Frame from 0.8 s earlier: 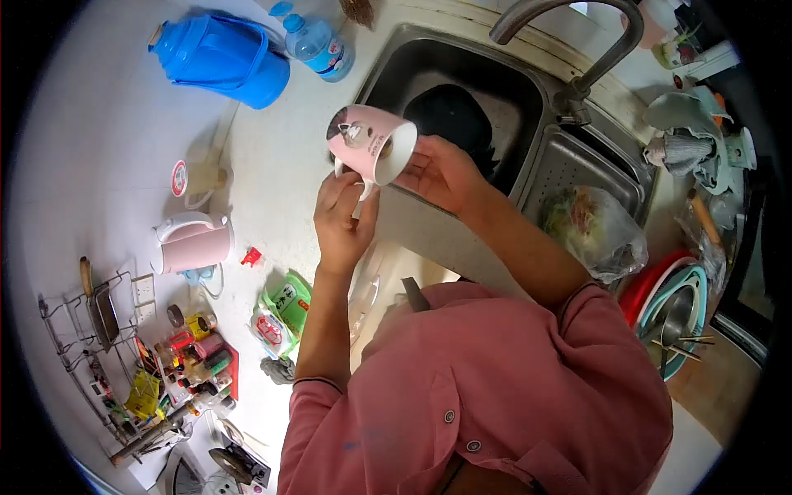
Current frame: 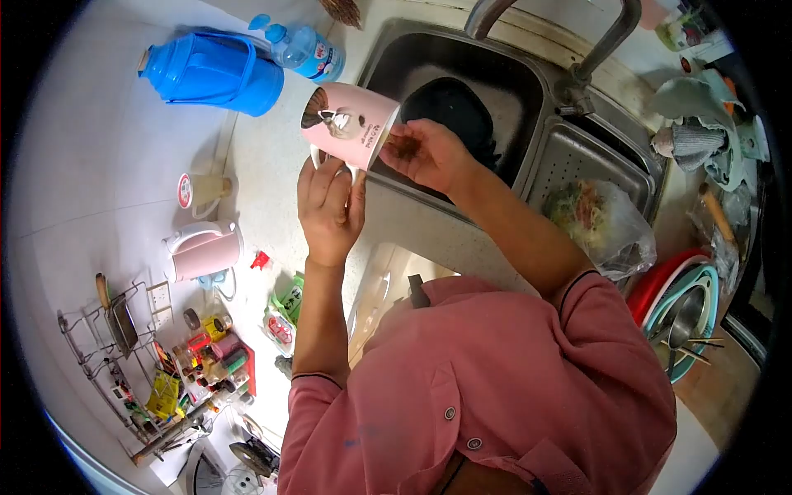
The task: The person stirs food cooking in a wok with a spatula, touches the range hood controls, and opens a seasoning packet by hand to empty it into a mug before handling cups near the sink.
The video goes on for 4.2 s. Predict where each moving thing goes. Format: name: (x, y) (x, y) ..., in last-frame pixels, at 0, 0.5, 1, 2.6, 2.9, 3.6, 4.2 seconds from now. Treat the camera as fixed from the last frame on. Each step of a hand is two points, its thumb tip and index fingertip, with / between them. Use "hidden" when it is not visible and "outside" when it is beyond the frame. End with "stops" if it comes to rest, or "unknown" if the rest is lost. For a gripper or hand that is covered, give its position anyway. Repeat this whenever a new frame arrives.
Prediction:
pink mug with white interior: (350, 125) (350, 122) (357, 124) (398, 158) (370, 166) (299, 187) (278, 220)
left hand: (359, 176)/(350, 176) (359, 178)/(349, 177) (360, 178)/(351, 181) (387, 198)/(394, 194) (368, 207)/(372, 197) (305, 222)/(318, 217) (288, 252)/(293, 241)
right hand: (407, 124)/(398, 132) (410, 122)/(398, 129) (411, 119)/(393, 124) (449, 85)/(390, 89) (439, 102)/(440, 101) (453, 55)/(428, 69) (500, 91)/(502, 79)

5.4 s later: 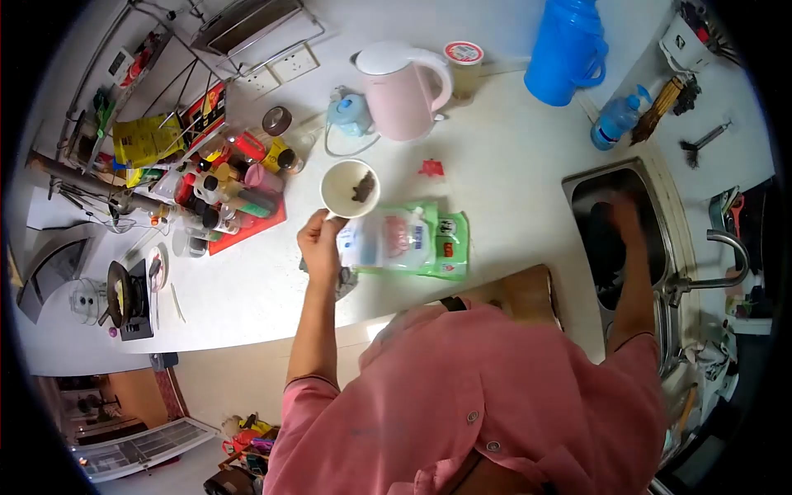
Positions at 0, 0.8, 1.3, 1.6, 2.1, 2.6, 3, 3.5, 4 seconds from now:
pink mug with white interior: (350, 189) (317, 171) stops
small red packet: (431, 168) (431, 168) (429, 169) (425, 169) (410, 164) (399, 172) (394, 170) (394, 172) (504, 229)
torn red wrapper scrap: hidden (350, 212) (350, 212) (350, 212) (353, 206) (356, 200) (363, 177) hidden hidden
left hand: (336, 219)/(344, 215) (306, 189)/(312, 190) (317, 205)/(308, 195) (347, 216)/(346, 203) (352, 212)/(347, 210) (355, 201)/(348, 199) (355, 178)/(352, 175) (386, 175)/(383, 174) (492, 221)/(497, 218)
right hand: (611, 195)/(610, 189) (497, 189)/(501, 186) (430, 169)/(431, 161) (427, 170)/(428, 163) (414, 165)/(413, 157) (402, 169)/(401, 158) (397, 169)/(398, 159) (396, 173)/(396, 164) (500, 240)/(509, 222)

